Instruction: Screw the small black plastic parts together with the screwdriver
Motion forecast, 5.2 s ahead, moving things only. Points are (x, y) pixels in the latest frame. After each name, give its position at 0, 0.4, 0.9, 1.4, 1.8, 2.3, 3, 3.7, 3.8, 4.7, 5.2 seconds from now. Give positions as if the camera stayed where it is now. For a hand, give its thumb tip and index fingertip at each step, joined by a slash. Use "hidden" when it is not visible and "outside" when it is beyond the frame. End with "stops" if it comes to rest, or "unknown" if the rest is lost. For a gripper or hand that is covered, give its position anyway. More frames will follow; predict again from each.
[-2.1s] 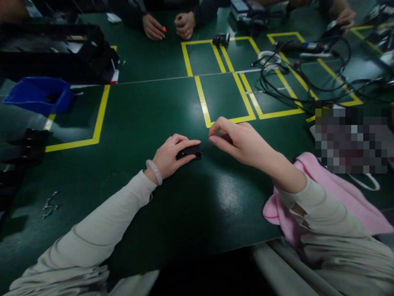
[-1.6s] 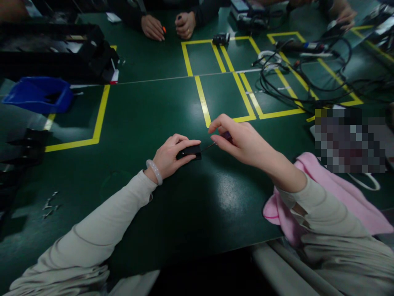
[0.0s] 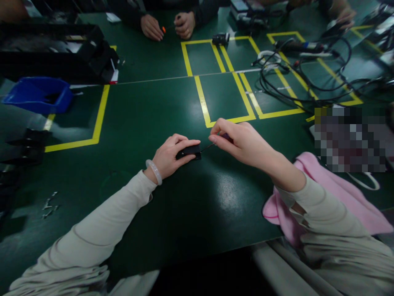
right hand: (210, 139)/(212, 139) (210, 139)/(211, 138) (212, 138)/(210, 137) (213, 139)/(208, 134) (213, 138)/(209, 134) (213, 138)/(207, 132) (210, 139)/(211, 138) (212, 138)/(209, 132) (210, 138)/(211, 136) (215, 133)/(218, 134) (218, 137)/(216, 134)

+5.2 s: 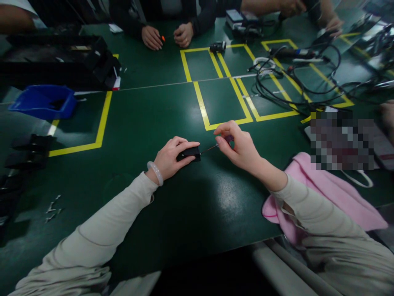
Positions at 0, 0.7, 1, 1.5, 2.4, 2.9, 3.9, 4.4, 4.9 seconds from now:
small black plastic part: (190, 153) (189, 152) (188, 152) (189, 148) (191, 148) (186, 146) stops
left hand: (193, 156)/(198, 144) (192, 155)/(196, 143) (191, 154)/(196, 142) (196, 154)/(198, 143) (199, 152)/(199, 141) (193, 149)/(192, 138) stops
right hand: (217, 139)/(215, 136) (215, 140)/(215, 138) (219, 136)/(218, 134) (219, 132)/(221, 135) (219, 129)/(223, 136) (215, 133)/(220, 136) (217, 131)/(217, 135) stops

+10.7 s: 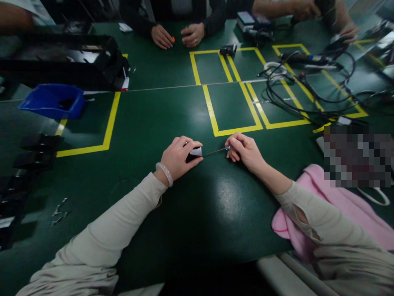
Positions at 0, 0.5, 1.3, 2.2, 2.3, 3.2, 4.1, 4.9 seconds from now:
right hand: (229, 137)/(228, 146) (228, 138)/(227, 141) (223, 134)/(226, 138) (224, 135)/(224, 141) (224, 136)/(225, 138) stops

